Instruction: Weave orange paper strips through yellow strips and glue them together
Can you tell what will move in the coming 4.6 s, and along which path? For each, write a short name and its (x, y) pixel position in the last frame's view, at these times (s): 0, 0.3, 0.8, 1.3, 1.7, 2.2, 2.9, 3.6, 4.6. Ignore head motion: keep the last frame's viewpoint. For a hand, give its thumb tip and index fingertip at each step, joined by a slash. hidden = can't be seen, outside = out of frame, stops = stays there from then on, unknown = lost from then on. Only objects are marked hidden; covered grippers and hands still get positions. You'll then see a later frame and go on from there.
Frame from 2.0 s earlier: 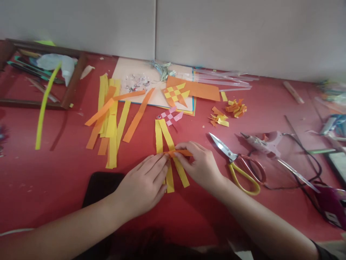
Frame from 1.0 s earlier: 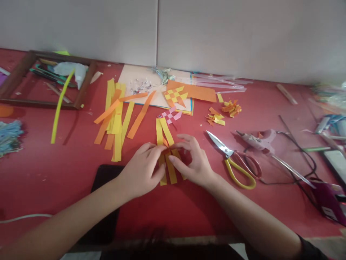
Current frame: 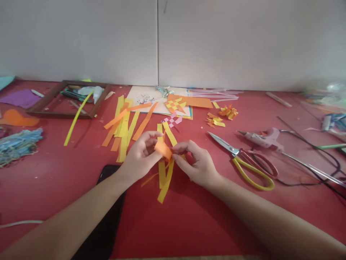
orange paper strip: (164, 151) (166, 152) (169, 153) (164, 158) (168, 157) (153, 135) (133, 145) stops
folded yellow paper strip: (167, 181) (168, 177) (186, 175) (184, 160) (186, 163) (187, 161) (181, 171) (177, 170) (180, 178)
left hand: (166, 150)/(163, 137) (172, 163)/(171, 141) (170, 150)/(166, 142) (172, 159)/(169, 142) (173, 159)/(171, 143) (151, 137)/(149, 125) (167, 159)/(168, 160) (167, 157)/(166, 161) (171, 163)/(169, 168)
right hand: (175, 156)/(174, 151) (175, 155)/(175, 151) (177, 157)/(180, 148) (180, 159)/(176, 157) (184, 151)/(183, 148) (186, 147)/(189, 140) (178, 160)/(181, 152) (178, 161)/(180, 155) (180, 162)/(177, 166)

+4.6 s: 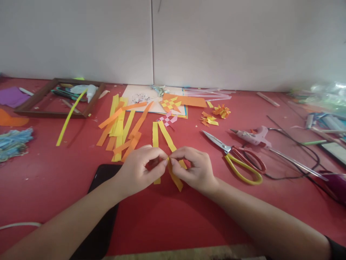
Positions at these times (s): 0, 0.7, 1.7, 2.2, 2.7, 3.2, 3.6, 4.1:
folded yellow paper strip: (175, 176) (169, 165) stops
yellow paper strip: (156, 144) (156, 144) (156, 144) (157, 154) (158, 152) (158, 149) stops
left hand: (166, 161)/(164, 166) (161, 153)/(160, 159) (151, 155)/(152, 149) (157, 172)/(159, 158) (159, 169)/(160, 159) (160, 170)/(162, 160) (160, 170)/(162, 159) (162, 170)/(164, 156)
right hand: (174, 159)/(171, 164) (201, 129)/(198, 132) (183, 162)/(174, 159) (178, 165)/(171, 160) (179, 165)/(170, 160) (177, 175)/(166, 167) (175, 175)/(166, 164) (175, 173)/(165, 160)

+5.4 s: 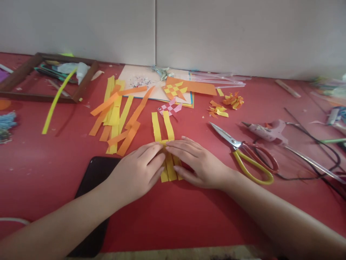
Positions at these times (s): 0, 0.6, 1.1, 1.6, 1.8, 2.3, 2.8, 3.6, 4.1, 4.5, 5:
orange paper strip: (127, 134) (127, 134) (127, 134) (127, 134) (129, 133) (140, 133) (177, 196) (175, 170) (177, 170) (171, 185) (172, 185)
yellow paper strip: (171, 139) (172, 143) stops
left hand: (162, 166)/(166, 154) (162, 165)/(166, 153) (162, 166)/(166, 152) (155, 159)/(162, 150) (137, 132)/(142, 129) (143, 120)/(136, 116) (174, 164)/(171, 159) (170, 178)/(175, 170) (165, 163)/(166, 158) (174, 176)/(174, 165) (175, 179)/(174, 167)
right hand: (178, 167)/(166, 150) (180, 158)/(172, 149) (178, 160)/(172, 152) (183, 157)/(175, 153) (186, 156)/(178, 153) (191, 148)/(185, 147) (182, 210)/(185, 173) (187, 167)/(186, 167) (199, 184)/(183, 170) (175, 180)/(178, 175) (175, 184)/(178, 179)

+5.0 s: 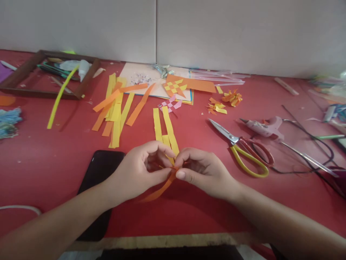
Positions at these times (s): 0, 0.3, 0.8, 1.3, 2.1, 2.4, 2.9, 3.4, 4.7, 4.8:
orange paper strip: (172, 176) (174, 180) (174, 181) (179, 154) (178, 155) (182, 150) (176, 156) (158, 135) (158, 136) (156, 137)
left hand: (175, 169)/(173, 159) (174, 173)/(176, 165) (172, 171)/(176, 159) (177, 164)/(168, 160) (176, 168)/(171, 166) (165, 153)/(163, 156) (179, 187)/(178, 146) (136, 131)/(135, 110) (155, 153)/(156, 149) (158, 159)/(159, 154)
right hand: (174, 174)/(177, 170) (174, 173)/(180, 172) (178, 163)/(181, 164) (182, 177)/(172, 168) (189, 153)/(192, 130) (192, 142)/(198, 125) (187, 160)/(188, 148) (181, 130)/(186, 119) (178, 132)/(179, 123) (179, 132)/(179, 122)

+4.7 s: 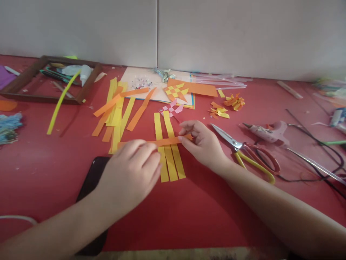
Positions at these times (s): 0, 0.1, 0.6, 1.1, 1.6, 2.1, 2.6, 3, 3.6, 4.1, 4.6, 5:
left hand: (156, 161)/(158, 155) (159, 167)/(160, 160) (156, 162)/(157, 153) (157, 162)/(159, 151) (158, 161)/(161, 145) (157, 161)/(159, 145) (158, 160)/(159, 145) (158, 161)/(162, 146) (161, 161)/(166, 145) (161, 162)/(167, 148) stops
right hand: (180, 137)/(181, 128) (180, 137)/(181, 128) (181, 136)/(182, 127) (183, 136)/(183, 127) (183, 139)/(179, 133) (173, 150)/(166, 144) (172, 151)/(164, 146) (174, 150)/(164, 144) (174, 154)/(168, 148) stops

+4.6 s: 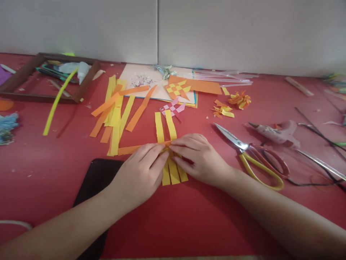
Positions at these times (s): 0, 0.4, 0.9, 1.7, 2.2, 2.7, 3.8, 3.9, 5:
yellow paper strip: (161, 139) (161, 139) (161, 139) (161, 139) (161, 139) (161, 139) (161, 139) (161, 139) (165, 158)
yellow paper strip: (174, 137) (174, 137) (174, 137) (181, 144) (179, 155) (179, 156) (179, 170) stops
left hand: (161, 165)/(169, 151) (161, 165)/(169, 150) (160, 165)/(169, 151) (160, 165)/(168, 152) (160, 164)/(169, 151) (161, 165)/(168, 151) (153, 159)/(164, 145) (148, 142)/(153, 129) (146, 154)/(153, 127)
right hand: (176, 155)/(168, 151) (176, 155)/(169, 150) (182, 134)/(178, 128) (180, 142)/(175, 141) (181, 145)/(172, 143) (183, 149)/(172, 145) (176, 156)/(169, 149) stops

